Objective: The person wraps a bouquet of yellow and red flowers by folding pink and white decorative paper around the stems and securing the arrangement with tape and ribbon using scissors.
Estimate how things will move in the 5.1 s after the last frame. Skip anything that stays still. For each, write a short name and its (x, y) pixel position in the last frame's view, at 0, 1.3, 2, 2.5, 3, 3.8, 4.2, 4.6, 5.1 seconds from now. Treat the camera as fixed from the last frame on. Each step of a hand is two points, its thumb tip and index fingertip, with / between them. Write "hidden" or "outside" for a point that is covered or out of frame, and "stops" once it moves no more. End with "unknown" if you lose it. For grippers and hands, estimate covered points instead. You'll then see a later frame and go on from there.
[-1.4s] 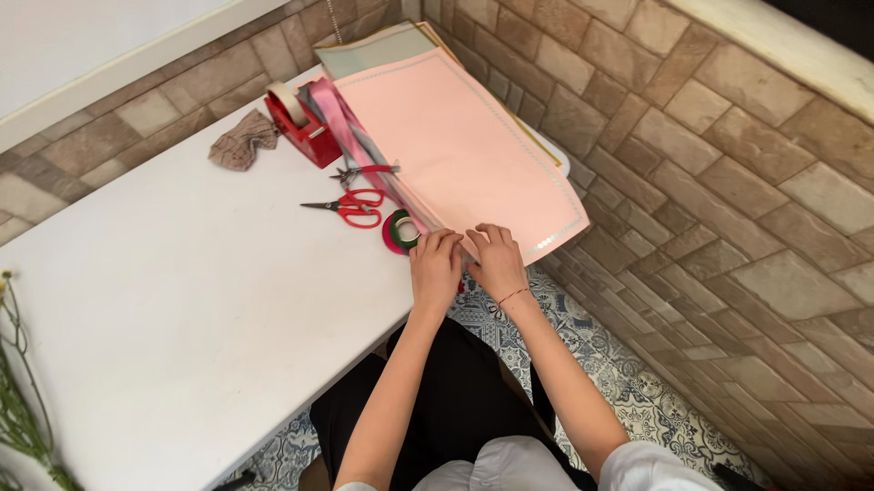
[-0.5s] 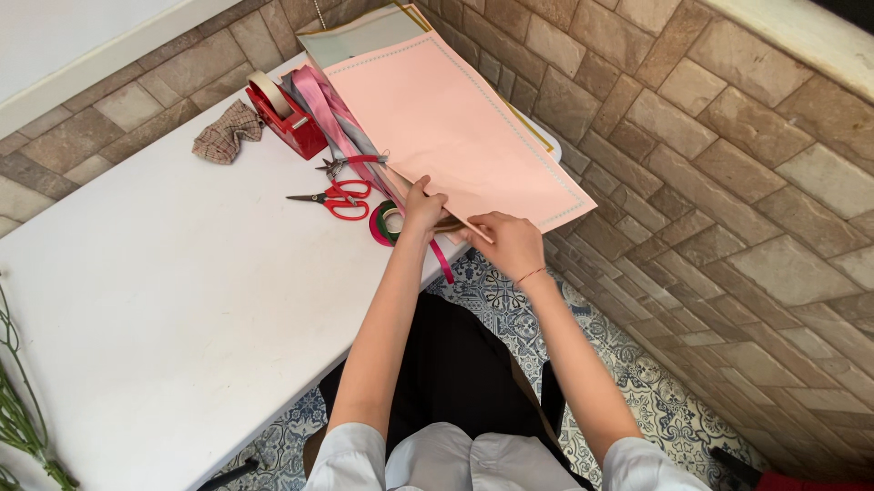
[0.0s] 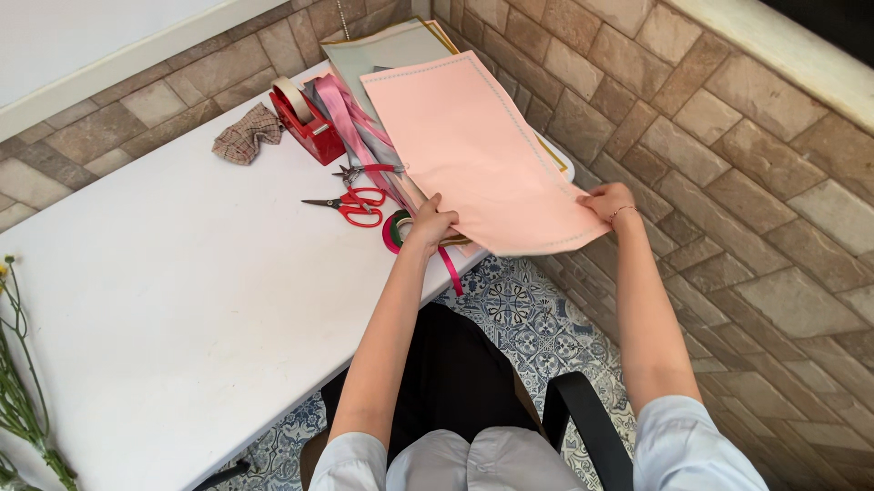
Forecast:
pink and white wrapping paper: (478, 157) (188, 302) (227, 325) (220, 335) (230, 339) (222, 342) (223, 340) (230, 332) (217, 339)
left hand: (460, 219)/(439, 194) (172, 425)/(134, 376) (267, 386)/(251, 367) (325, 340)/(319, 331) (313, 346)/(319, 342) (309, 345)/(320, 358) (311, 343)/(320, 355) (304, 352)/(306, 346) outside
right hand: (578, 198)/(585, 196) (334, 293)/(341, 291) (348, 335)/(348, 336) (333, 350)/(332, 351) (319, 354)/(326, 361) (315, 365)/(323, 360) (314, 365)/(321, 361) (348, 334)/(349, 332) (417, 252)/(420, 250)

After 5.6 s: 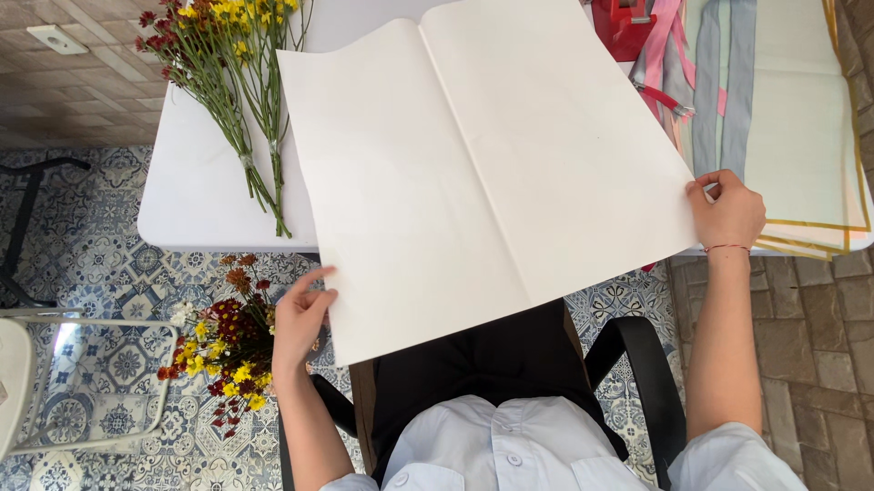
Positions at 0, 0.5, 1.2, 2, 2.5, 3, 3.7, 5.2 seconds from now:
pink and white wrapping paper: (478, 170) (484, 175) (504, 197) (500, 191) (488, 183) (482, 174) (486, 201) (484, 167)
left hand: (332, 294)/(336, 271) (375, 305)/(386, 292) (371, 273)/(369, 271) (364, 286)/(337, 301) (339, 246)/(302, 264) (318, 245)/(271, 255) (345, 260)/(333, 260) (340, 203)/(326, 202)
right hand: (695, 185)/(699, 187) (496, 373)/(491, 284) (586, 314)/(575, 317) (662, 209)/(679, 225) (637, 237)/(641, 243) (646, 240)/(645, 232) (542, 132)/(554, 114) (682, 187)/(675, 168)

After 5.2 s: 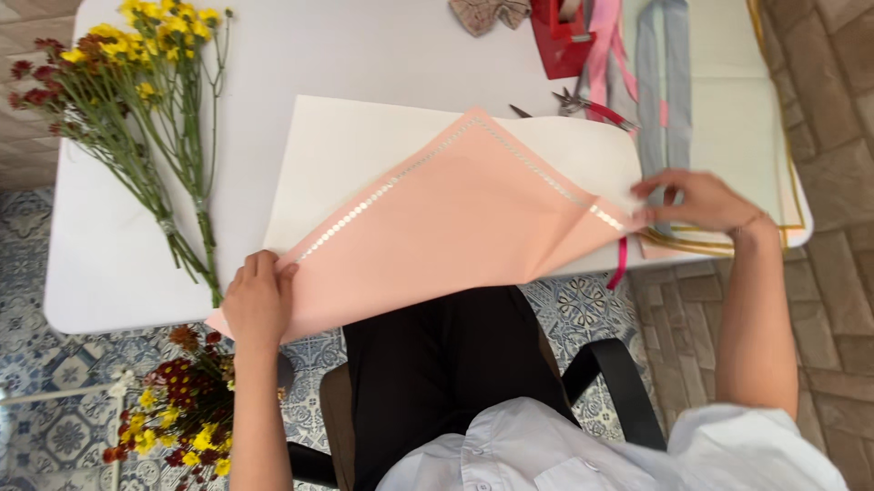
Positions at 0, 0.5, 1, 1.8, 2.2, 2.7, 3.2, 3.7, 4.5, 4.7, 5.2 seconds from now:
pink and white wrapping paper: (444, 211) (457, 213) (463, 219) (454, 224) (453, 226) (452, 223) (463, 225) (471, 215) (457, 221) (449, 227) (458, 232)
left hand: (290, 265)/(274, 265) (283, 261)/(264, 265) (294, 263)/(254, 251) (220, 357)/(244, 368) (220, 349)/(234, 356) (465, 310)/(465, 282) (447, 296)/(465, 290) (436, 303)/(442, 304) (259, 358)/(272, 361) (260, 363)/(270, 362) (260, 366)/(273, 370)
right hand: (642, 214)/(634, 193) (650, 225)/(646, 226) (644, 220)/(649, 222) (650, 207)/(659, 214) (638, 221)/(647, 224) (639, 215)/(650, 219) (643, 218)/(670, 237) (642, 211)/(660, 227) (525, 138)/(561, 132) (535, 142)/(565, 153) (552, 134)/(561, 139)

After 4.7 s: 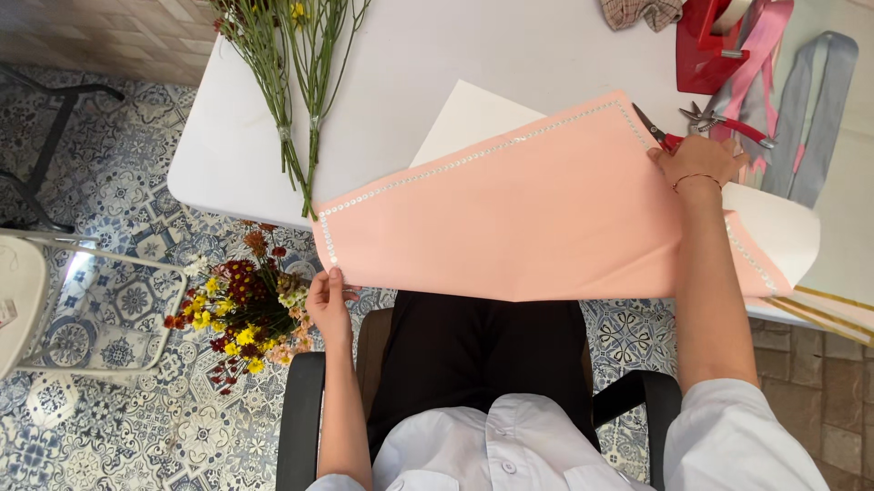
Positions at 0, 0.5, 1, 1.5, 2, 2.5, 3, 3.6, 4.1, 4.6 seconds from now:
pink and white wrapping paper: (539, 205) (548, 211) (546, 206) (504, 138) (498, 141) (503, 149) (497, 153) (486, 150) stops
left hand: (334, 272)/(341, 275) (336, 273)/(344, 281) (366, 263)/(355, 263) (341, 202)/(294, 196) (428, 207)/(418, 178) (434, 227)/(433, 195) (447, 234)/(434, 198) (447, 234)/(431, 200) (444, 234)/(430, 202) (436, 238)/(416, 203)
right hand: (651, 148)/(679, 168) (673, 144)/(680, 152) (665, 150)/(681, 152) (657, 90)/(667, 95) (617, 93)/(641, 67) (436, 237)/(433, 198) (576, 189)/(590, 167) (653, 180)/(670, 191) (507, 224)/(507, 205) (418, 278)/(437, 218)

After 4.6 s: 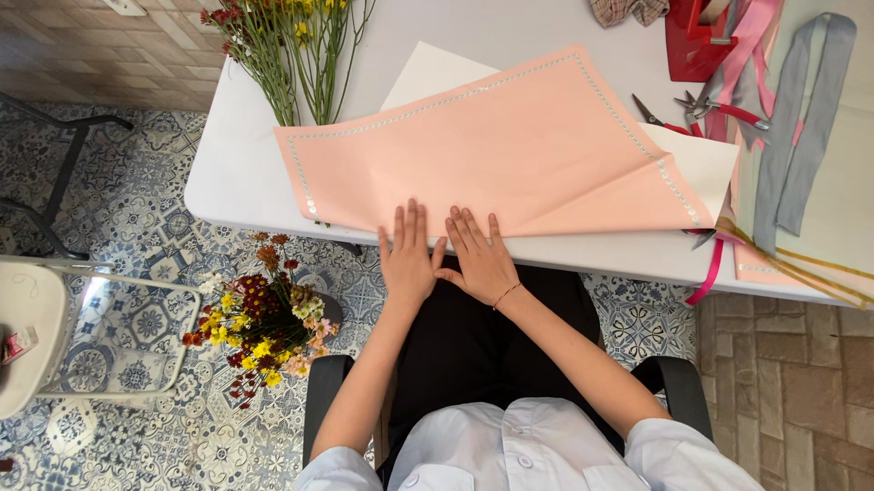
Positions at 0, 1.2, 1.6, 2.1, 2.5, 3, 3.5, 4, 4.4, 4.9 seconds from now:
pink and white wrapping paper: (492, 150) (491, 156) (492, 156) (496, 152) (489, 157) (489, 155) (540, 162) (562, 175) stops
left hand: (446, 238)/(425, 206) (384, 241)/(346, 205) (373, 237)/(338, 209) (312, 230)/(320, 211) (305, 238)/(324, 215) (395, 239)/(407, 220) (413, 244)/(439, 226) (498, 229)/(498, 202) (469, 209)/(461, 181) (400, 204)/(385, 178)
right hand: (431, 278)/(446, 219) (603, 271)/(637, 229) (620, 272)/(660, 232) (672, 247)/(665, 234) (666, 241)/(657, 228) (676, 224)/(706, 215) (776, 226)/(784, 211) (611, 204)/(627, 176) (507, 208)/(510, 175) (566, 200)/(573, 170)

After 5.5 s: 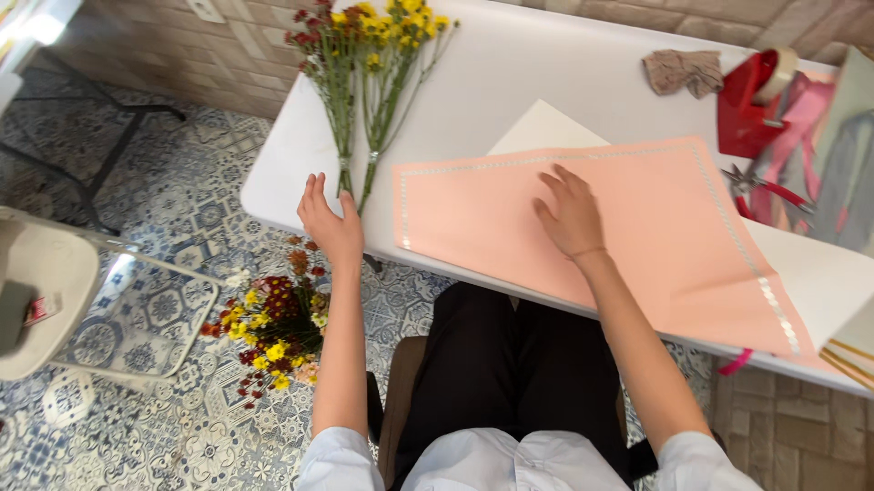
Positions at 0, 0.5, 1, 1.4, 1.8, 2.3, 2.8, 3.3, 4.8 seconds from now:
bouquet of yellow and red flowers: (365, 93) (373, 86) (370, 90) (363, 89) (355, 76) (534, 117) (593, 213) (578, 215) (569, 188)
left hand: (340, 194)/(321, 174) (349, 160)/(344, 162) (365, 169)/(358, 164) (367, 172)/(356, 164) (374, 166)/(356, 155) (532, 229)/(517, 207) (584, 327)/(566, 313) (575, 321)/(555, 305) (540, 303)/(542, 271)
right hand: (537, 204)/(542, 177) (381, 164)/(396, 151) (362, 168)/(373, 161) (366, 170)/(377, 160) (369, 162)/(379, 151) (533, 218)/(546, 201) (583, 319)/(588, 306) (578, 313)/(579, 300) (553, 276)/(571, 260)

